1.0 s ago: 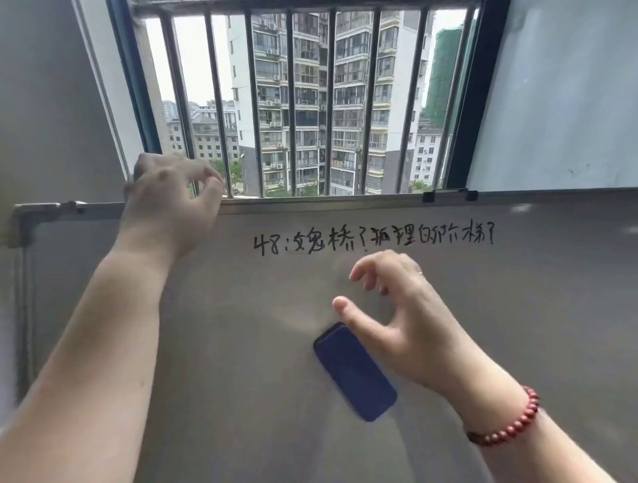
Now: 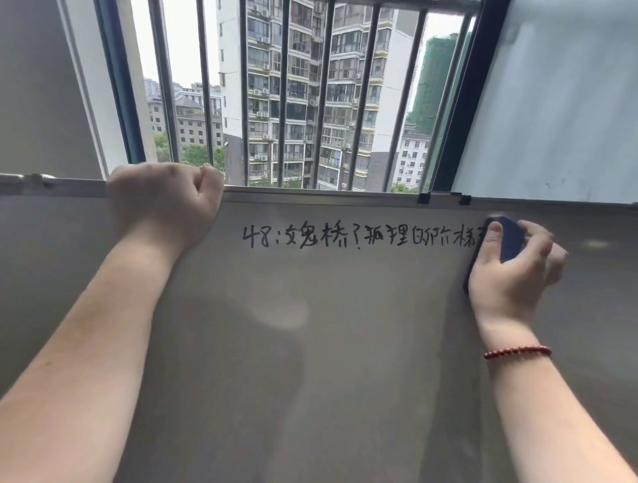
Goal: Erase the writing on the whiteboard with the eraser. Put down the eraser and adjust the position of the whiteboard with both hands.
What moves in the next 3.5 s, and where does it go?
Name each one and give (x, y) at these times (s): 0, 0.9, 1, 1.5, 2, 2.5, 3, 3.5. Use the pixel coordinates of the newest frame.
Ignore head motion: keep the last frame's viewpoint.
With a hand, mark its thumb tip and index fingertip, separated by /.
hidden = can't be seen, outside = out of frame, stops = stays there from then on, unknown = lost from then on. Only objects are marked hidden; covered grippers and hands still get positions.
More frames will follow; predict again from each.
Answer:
blue whiteboard eraser: (495, 255) (205, 278) (278, 259) (429, 252) (261, 357) stops
large framed whiteboard: (339, 349) (339, 349) (339, 349) (339, 349) (339, 349) (321, 347) (366, 318) (407, 304)
left hand: (202, 159)/(190, 200) (207, 165)/(187, 200) (209, 165)/(189, 204) (204, 165)/(191, 208) (214, 162)/(195, 202) (219, 236)/(217, 198) (272, 203)/(272, 169) (337, 172)/(325, 151)
right hand: (493, 228)/(515, 229) (185, 287)/(202, 245) (259, 257)/(284, 222) (412, 239)/(439, 228) (249, 330)/(257, 287) (358, 227)/(353, 206) (394, 200)/(374, 177) (432, 189)/(417, 167)

